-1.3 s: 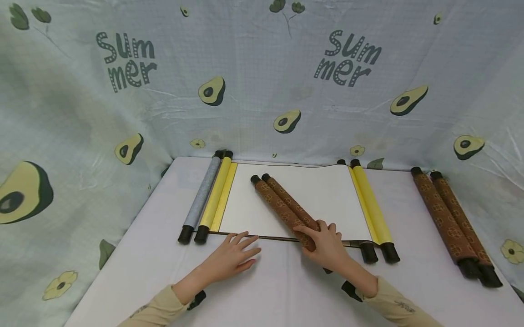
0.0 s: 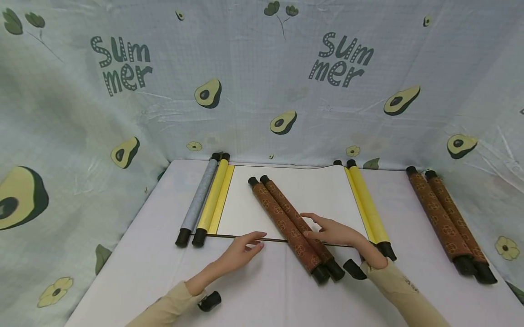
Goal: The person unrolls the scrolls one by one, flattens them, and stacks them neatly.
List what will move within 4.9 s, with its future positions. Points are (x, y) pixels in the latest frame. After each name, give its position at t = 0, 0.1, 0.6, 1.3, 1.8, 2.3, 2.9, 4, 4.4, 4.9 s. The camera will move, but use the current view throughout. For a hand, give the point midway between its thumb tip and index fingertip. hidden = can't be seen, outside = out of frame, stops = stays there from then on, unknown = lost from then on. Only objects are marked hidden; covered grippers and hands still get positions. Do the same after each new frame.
left hand: (263, 240) (263, 237) (258, 226) (257, 222) (263, 218) (261, 218) (272, 214) (280, 203) (281, 207) (280, 208)
right hand: (299, 223) (301, 219) (300, 207) (297, 208) (298, 212) (296, 218) (293, 218) (291, 211) (291, 211) (297, 212)

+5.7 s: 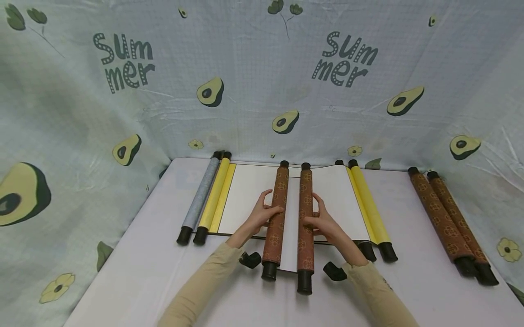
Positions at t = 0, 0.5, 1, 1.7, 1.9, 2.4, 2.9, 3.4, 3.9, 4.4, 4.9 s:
left hand: (274, 199) (279, 203) (284, 208) (279, 207) (277, 207) (276, 210) (272, 214) (271, 211) (272, 214) stops
right hand: (304, 206) (297, 213) (295, 217) (300, 216) (301, 215) (299, 217) (302, 217) (305, 216) (306, 217) (307, 219) (310, 217)

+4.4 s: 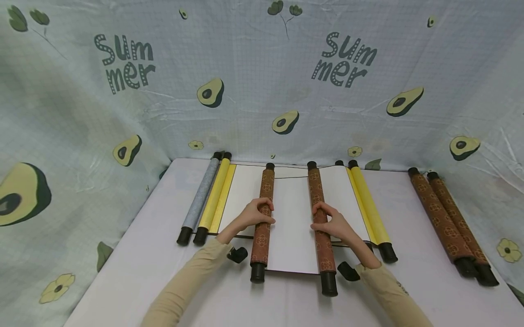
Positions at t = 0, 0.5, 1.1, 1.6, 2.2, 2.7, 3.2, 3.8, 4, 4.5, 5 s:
left hand: (271, 215) (269, 215) (269, 216) (267, 216) (263, 214) (264, 216) (263, 216) (260, 214) stops
right hand: (308, 220) (311, 218) (312, 219) (313, 220) (320, 219) (320, 220) (322, 221) (326, 221) (328, 221) stops

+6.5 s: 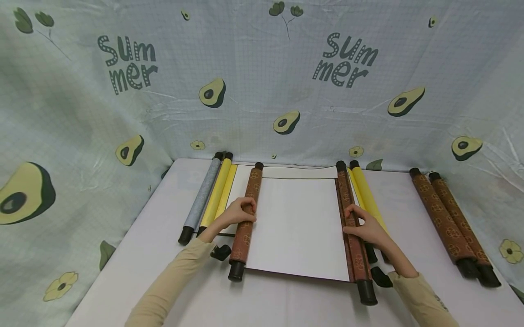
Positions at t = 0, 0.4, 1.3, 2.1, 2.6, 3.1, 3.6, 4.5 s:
left hand: (253, 216) (253, 215) (249, 217) (250, 221) (247, 216) (245, 218) (243, 214) (240, 213)
right hand: (340, 223) (345, 222) (350, 224) (355, 223) (357, 222) (361, 221) stops

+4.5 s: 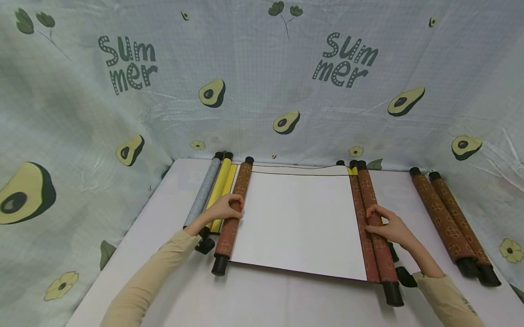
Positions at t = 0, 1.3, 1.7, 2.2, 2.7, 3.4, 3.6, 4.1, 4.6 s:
left hand: (240, 213) (238, 212) (235, 210) (234, 208) (235, 210) (230, 206) (229, 206) (228, 207) (226, 203)
right hand: (361, 221) (369, 219) (368, 219) (370, 218) (371, 218) (374, 218) (375, 219) (377, 222) (380, 221)

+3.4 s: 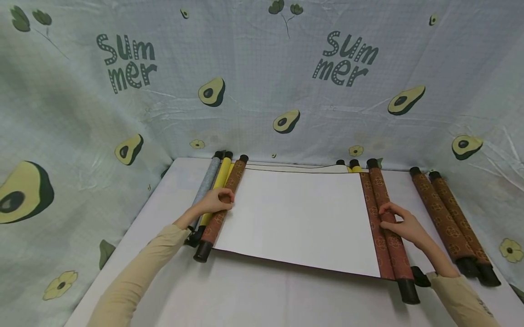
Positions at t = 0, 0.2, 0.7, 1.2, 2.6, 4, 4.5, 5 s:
left hand: (230, 206) (230, 206) (228, 206) (226, 202) (222, 201) stops
right hand: (375, 217) (376, 218) (378, 220) (380, 220) (383, 220) (392, 222) (394, 221) (396, 219)

